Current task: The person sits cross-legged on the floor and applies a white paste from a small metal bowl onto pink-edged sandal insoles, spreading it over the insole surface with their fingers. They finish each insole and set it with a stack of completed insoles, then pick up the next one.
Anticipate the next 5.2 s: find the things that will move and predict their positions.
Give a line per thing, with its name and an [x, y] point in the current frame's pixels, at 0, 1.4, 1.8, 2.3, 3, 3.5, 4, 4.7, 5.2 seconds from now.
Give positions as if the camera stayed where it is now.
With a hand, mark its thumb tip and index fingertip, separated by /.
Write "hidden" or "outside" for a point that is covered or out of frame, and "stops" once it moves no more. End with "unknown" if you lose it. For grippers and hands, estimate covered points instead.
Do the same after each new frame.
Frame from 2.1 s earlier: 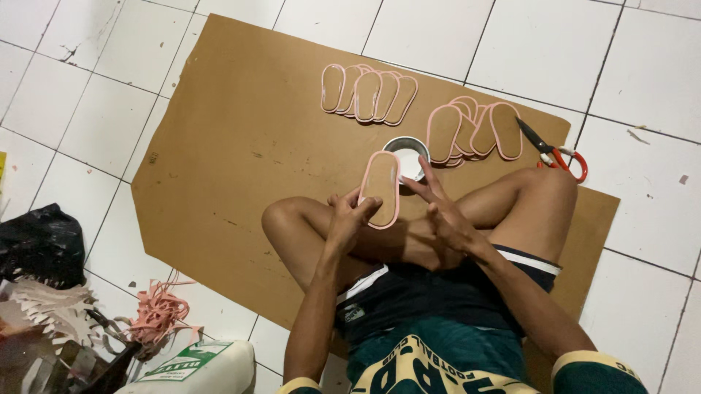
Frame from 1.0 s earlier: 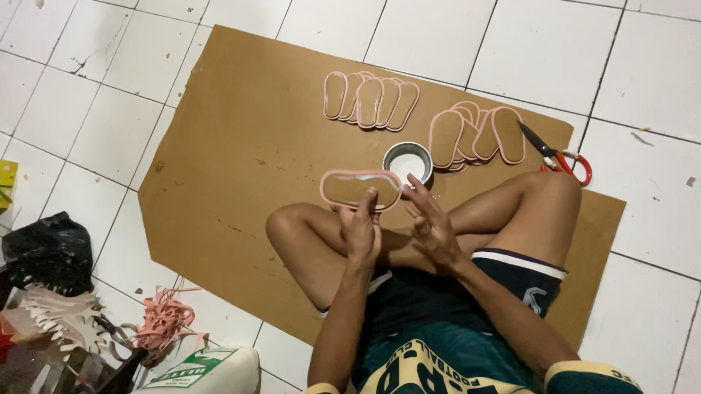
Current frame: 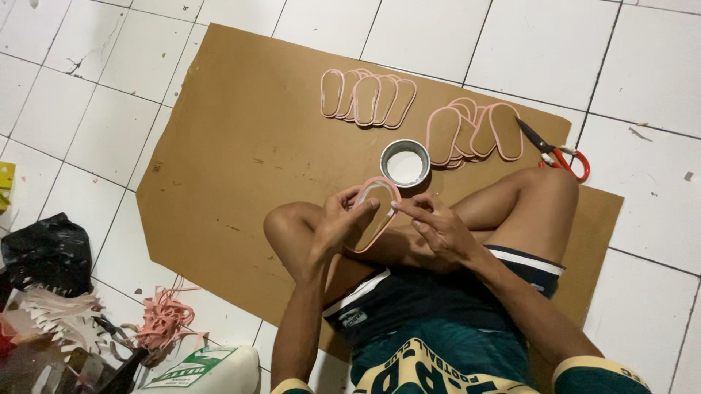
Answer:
pink-edged brown insole: [370, 216] [367, 196] [356, 186] [365, 178] [362, 183] [365, 192] [378, 198] [367, 180] [359, 185]
left hand: [376, 202]/[377, 191] [361, 180]/[357, 175] [345, 177]/[337, 172] [359, 188]/[355, 181] [360, 190]/[357, 183] [367, 194]/[365, 184] [373, 199]/[376, 187] [367, 186]/[366, 176] [363, 187]/[351, 175]
right hand: [416, 219]/[396, 202] [403, 234]/[383, 216] [400, 232]/[384, 213] [403, 215]/[401, 180] [408, 193]/[422, 161] [391, 181]/[404, 158] [446, 175]/[425, 156] [432, 226]/[399, 213] [418, 218]/[402, 194]

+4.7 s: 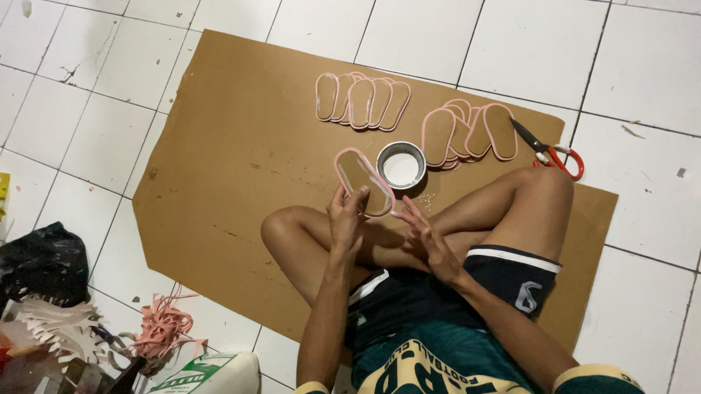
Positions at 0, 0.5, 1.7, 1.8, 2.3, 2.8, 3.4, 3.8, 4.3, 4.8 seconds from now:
pink-edged brown insole: [364, 183] [355, 187] [377, 193] [372, 190] [349, 196] [351, 190] [355, 183] [380, 205] [389, 208] [333, 109]
left hand: [364, 189]/[362, 178] [360, 190]/[347, 178] [369, 191]/[366, 184] [365, 187]/[360, 181] [352, 199]/[342, 189] [358, 200]/[347, 191] [365, 194]/[352, 181] [367, 207]/[356, 189] [384, 203]/[383, 195] [324, 101]/[319, 93]
right hand: [429, 227]/[396, 214] [414, 220]/[399, 196] [408, 208]/[398, 184] [404, 221]/[395, 195] [390, 185]/[403, 165] [401, 196]/[416, 182] [417, 206]/[397, 188] [404, 195]/[412, 160] [401, 204]/[401, 180] [419, 221]/[410, 205]

